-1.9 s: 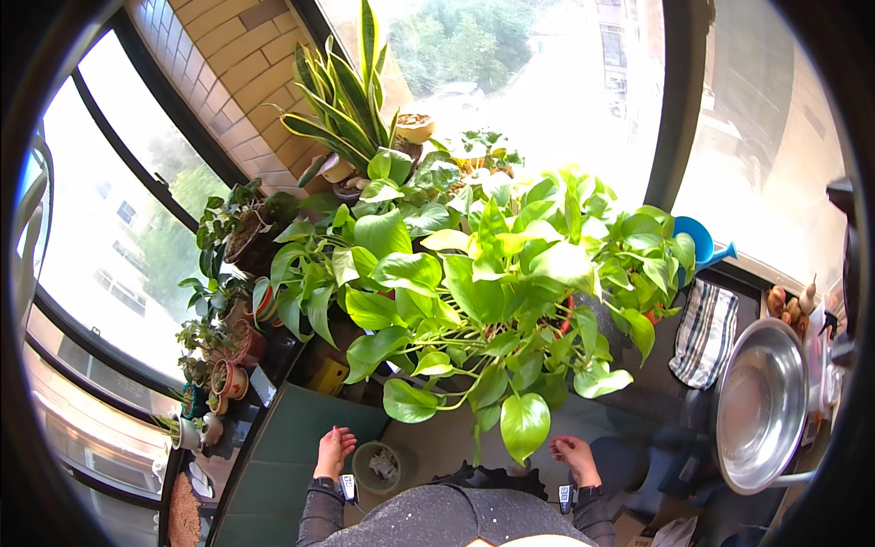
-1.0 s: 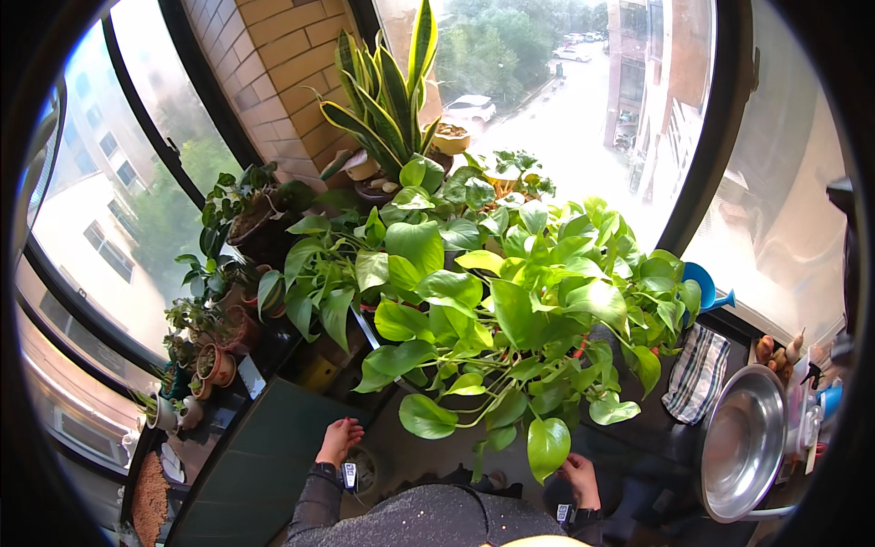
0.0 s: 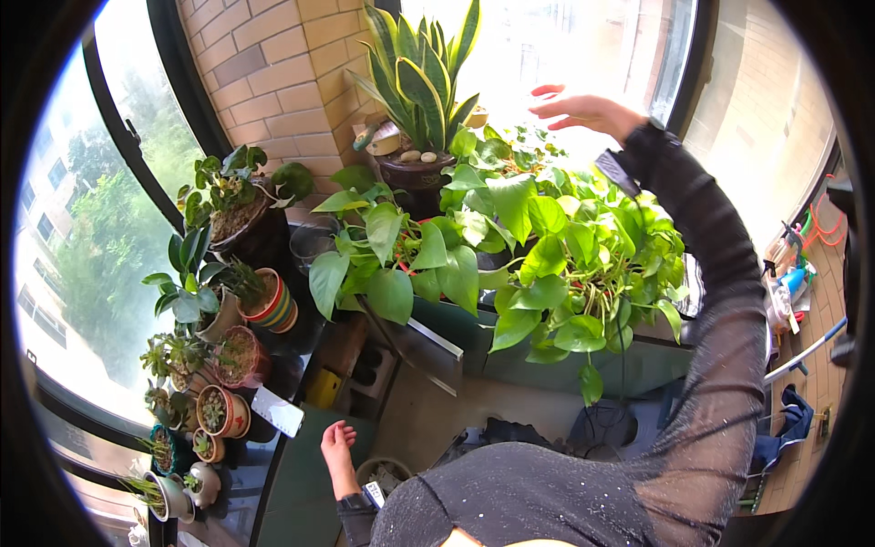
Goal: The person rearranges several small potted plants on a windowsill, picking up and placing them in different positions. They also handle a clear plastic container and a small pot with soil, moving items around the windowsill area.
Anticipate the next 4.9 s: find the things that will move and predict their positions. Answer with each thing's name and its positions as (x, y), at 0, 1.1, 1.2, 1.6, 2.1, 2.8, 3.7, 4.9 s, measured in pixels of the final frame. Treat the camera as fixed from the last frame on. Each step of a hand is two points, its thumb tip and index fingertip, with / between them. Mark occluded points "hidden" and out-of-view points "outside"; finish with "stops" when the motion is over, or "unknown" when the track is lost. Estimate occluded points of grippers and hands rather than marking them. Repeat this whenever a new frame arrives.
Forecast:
small oval beige pot with soil: (474, 118) (499, 92) (519, 87) (475, 235) (356, 438) (358, 449) (359, 441) (343, 443)
left hand: (337, 425)/(342, 422) (328, 396)/(328, 388) (324, 389)/(323, 379) (386, 390)/(320, 318) (383, 472)/(314, 433) (385, 473)/(323, 449) (385, 464)/(326, 442) (369, 458)/(313, 447)
right hand: (533, 108)/(528, 97) (501, 108)/(498, 104) (530, 100)/(522, 94) (532, 264)/(502, 185) (400, 443)/(337, 405) (377, 436)/(359, 438) (376, 421)/(356, 428) (367, 446)/(340, 453)

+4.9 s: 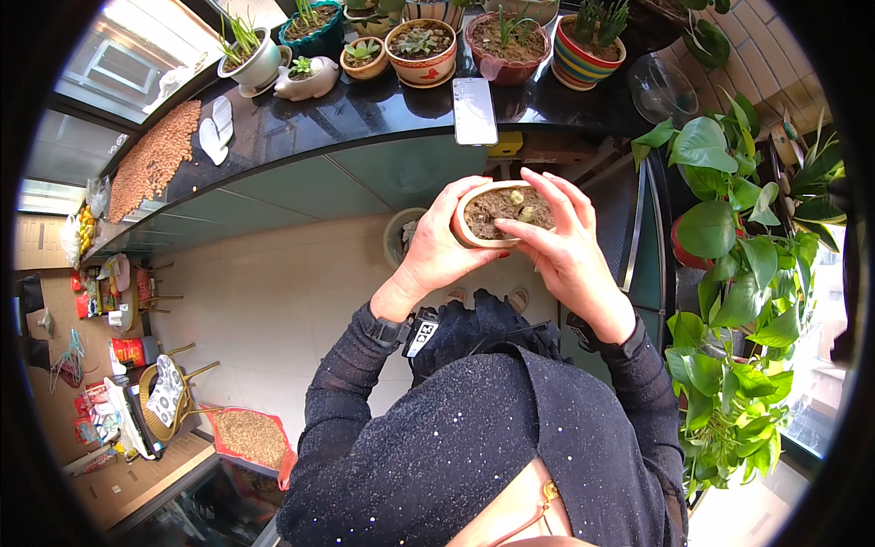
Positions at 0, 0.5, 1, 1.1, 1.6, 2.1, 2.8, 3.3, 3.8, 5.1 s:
small oval beige pot with soil: (506, 213) (506, 220) (510, 227) (511, 228) (511, 229) (513, 227) (507, 222) (507, 221) (515, 226) (523, 233)
left hand: (507, 254)/(486, 181) (500, 261)/(481, 185) (504, 267)/(487, 192) (504, 268)/(487, 193) (505, 269)/(487, 193) (510, 267)/(491, 190) (506, 263)/(484, 188) (500, 264)/(480, 187) (499, 263)/(486, 184) (509, 276)/(502, 190)
right hand: (526, 248)/(506, 223) (550, 238)/(542, 215) (538, 237)/(544, 222) (539, 236)/(544, 222) (541, 235)/(545, 224) (543, 236)/(546, 224) (542, 231)/(539, 213) (558, 225)/(553, 193) (541, 280)/(560, 198) (547, 253)/(557, 240)

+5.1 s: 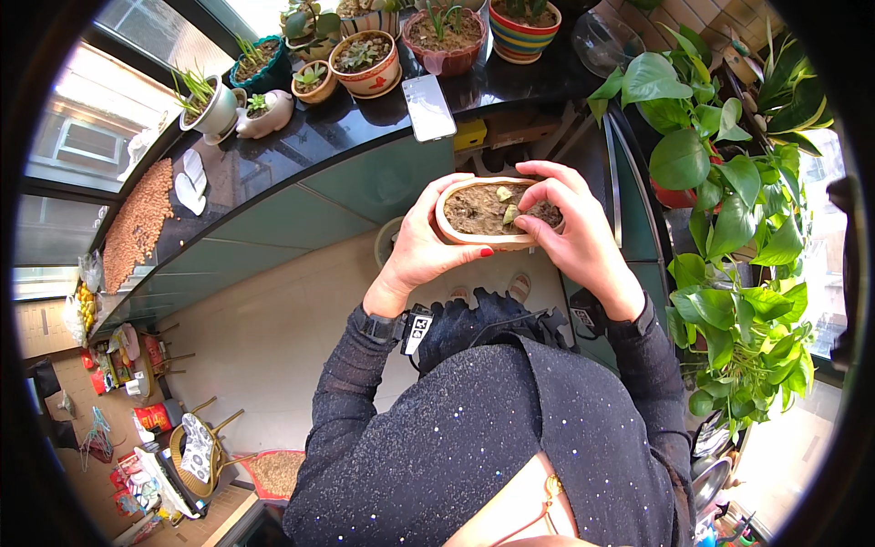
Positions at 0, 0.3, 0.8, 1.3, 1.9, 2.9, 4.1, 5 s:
small oval beige pot with soil: (498, 212) (498, 214) (496, 212) (497, 211) (499, 210) hidden (496, 209) (381, 181)
right hand: (525, 225)/(531, 210) (526, 212)/(533, 204) (530, 208)/(537, 202) (525, 215)/(528, 201) (531, 212)/(533, 198) (541, 211)/(539, 205) (547, 216)/(522, 202) (484, 169)/(467, 147)

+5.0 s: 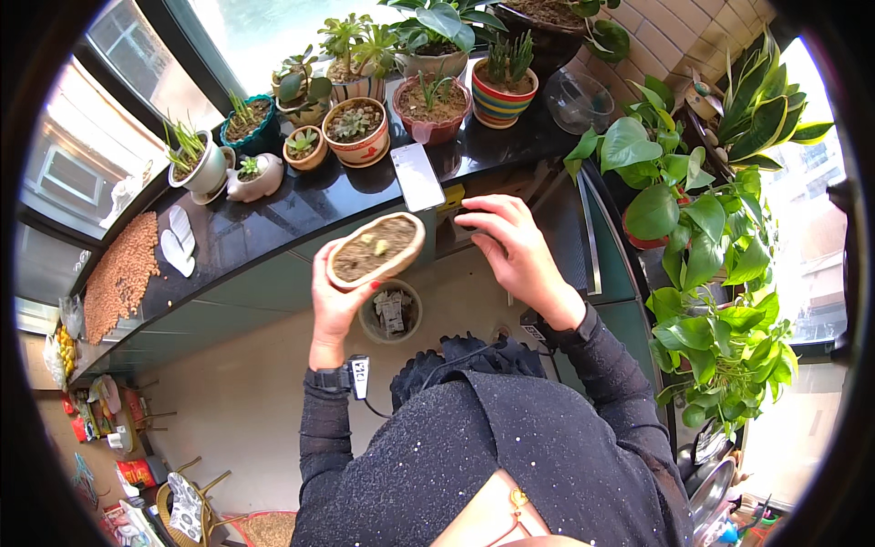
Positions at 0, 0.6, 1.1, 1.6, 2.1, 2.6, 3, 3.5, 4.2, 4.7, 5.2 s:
small oval beige pot with soil: (375, 250) (295, 222) (286, 215) (290, 210) (293, 198) stops
round clear glass bowl: (578, 101) (578, 101) (580, 102) (567, 126) (429, 175) (303, 210) (303, 227) (287, 204) (273, 181) (263, 173) (254, 177)
clear plastic cup: hidden hidden (578, 101) (566, 131) (438, 181) (317, 221) (336, 241) (343, 87) (418, 123) (416, 131) (420, 135)
left hand: (378, 281)/(341, 240) (300, 240)/(271, 222) (289, 234)/(267, 212) (285, 231)/(258, 203) (348, 238)/(351, 193) (297, 263)/(292, 252) (305, 274)/(298, 268) (292, 229)/(290, 232) (265, 198)/(278, 202) (251, 198)/(262, 199) (242, 204)/(250, 204)
right hand: (479, 240)/(465, 221) (549, 115)/(569, 89) (571, 118)/(574, 117) (568, 149)/(567, 146) (457, 238)/(444, 226) (358, 280)/(335, 229) (347, 235)/(334, 220) (369, 99)/(362, 86) (436, 140)/(434, 131) (434, 149)/(434, 138) (439, 151)/(439, 143)

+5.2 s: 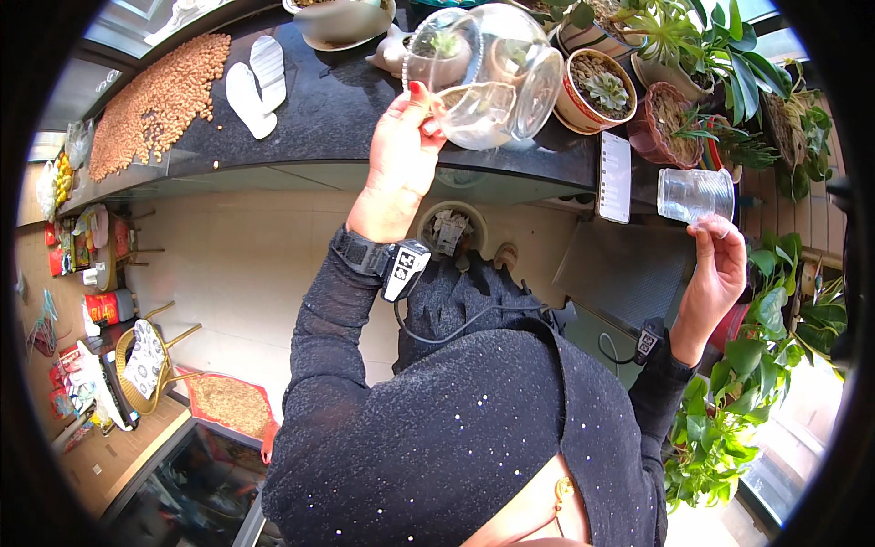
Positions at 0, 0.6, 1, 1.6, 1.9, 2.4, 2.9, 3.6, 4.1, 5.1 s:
round clear glass bowl: (483, 77) (472, 71) (452, 70) (447, 65) (445, 63) (448, 56) (440, 61) (443, 47) (686, 225) (699, 261)
clear plastic cup: (694, 196) (698, 198) (693, 203) (695, 214) (693, 218) (691, 222) (688, 219) (683, 215) (785, 252) (676, 269)
left hand: (414, 86)/(426, 93) (407, 76)/(411, 88) (388, 63)/(406, 69) (389, 52)/(407, 68) (392, 55)/(408, 68) (392, 68)/(409, 79) (383, 76)/(398, 85) (387, 77)/(377, 88) (603, 203)/(619, 205) (660, 284)/(673, 270)
right hand: (701, 229)/(708, 225) (703, 234)/(712, 226) (700, 240)/(707, 227) (699, 251)/(708, 239) (697, 254)/(707, 242) (693, 256)/(703, 246) unknown

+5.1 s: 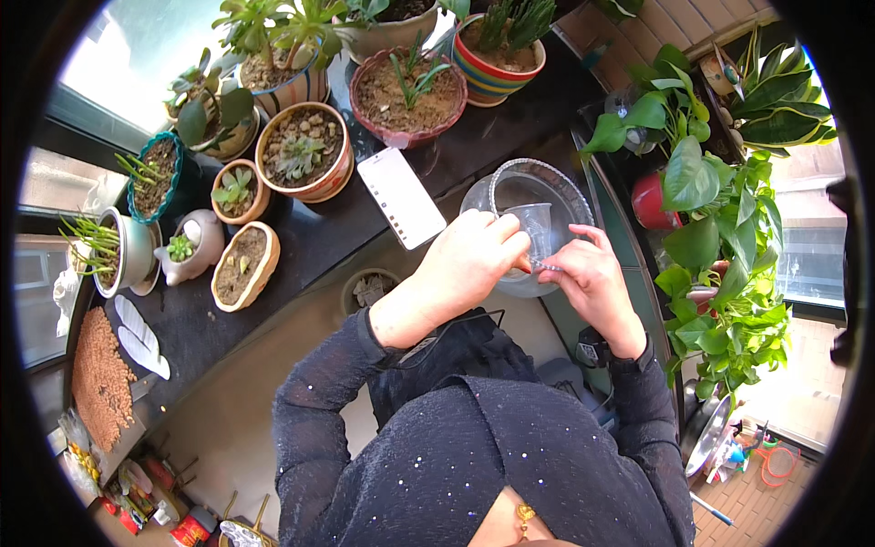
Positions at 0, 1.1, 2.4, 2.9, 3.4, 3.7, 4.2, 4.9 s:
round clear glass bowl: (528, 227) (581, 69) (569, 64) stops
clear plastic cup: (529, 232) (575, 76) hidden hidden hidden hidden hidden hidden
left hand: (519, 266)/(519, 245) (321, 284)/(312, 256) (254, 259)/(247, 254) (253, 255)/(250, 252) (249, 264)/(243, 260) (244, 269)/(241, 264) (242, 273)/(239, 265) (242, 252)/(240, 252)
right hand: (546, 273)/(547, 270) (576, 88)/(576, 90) (534, 154)/(533, 135) unknown

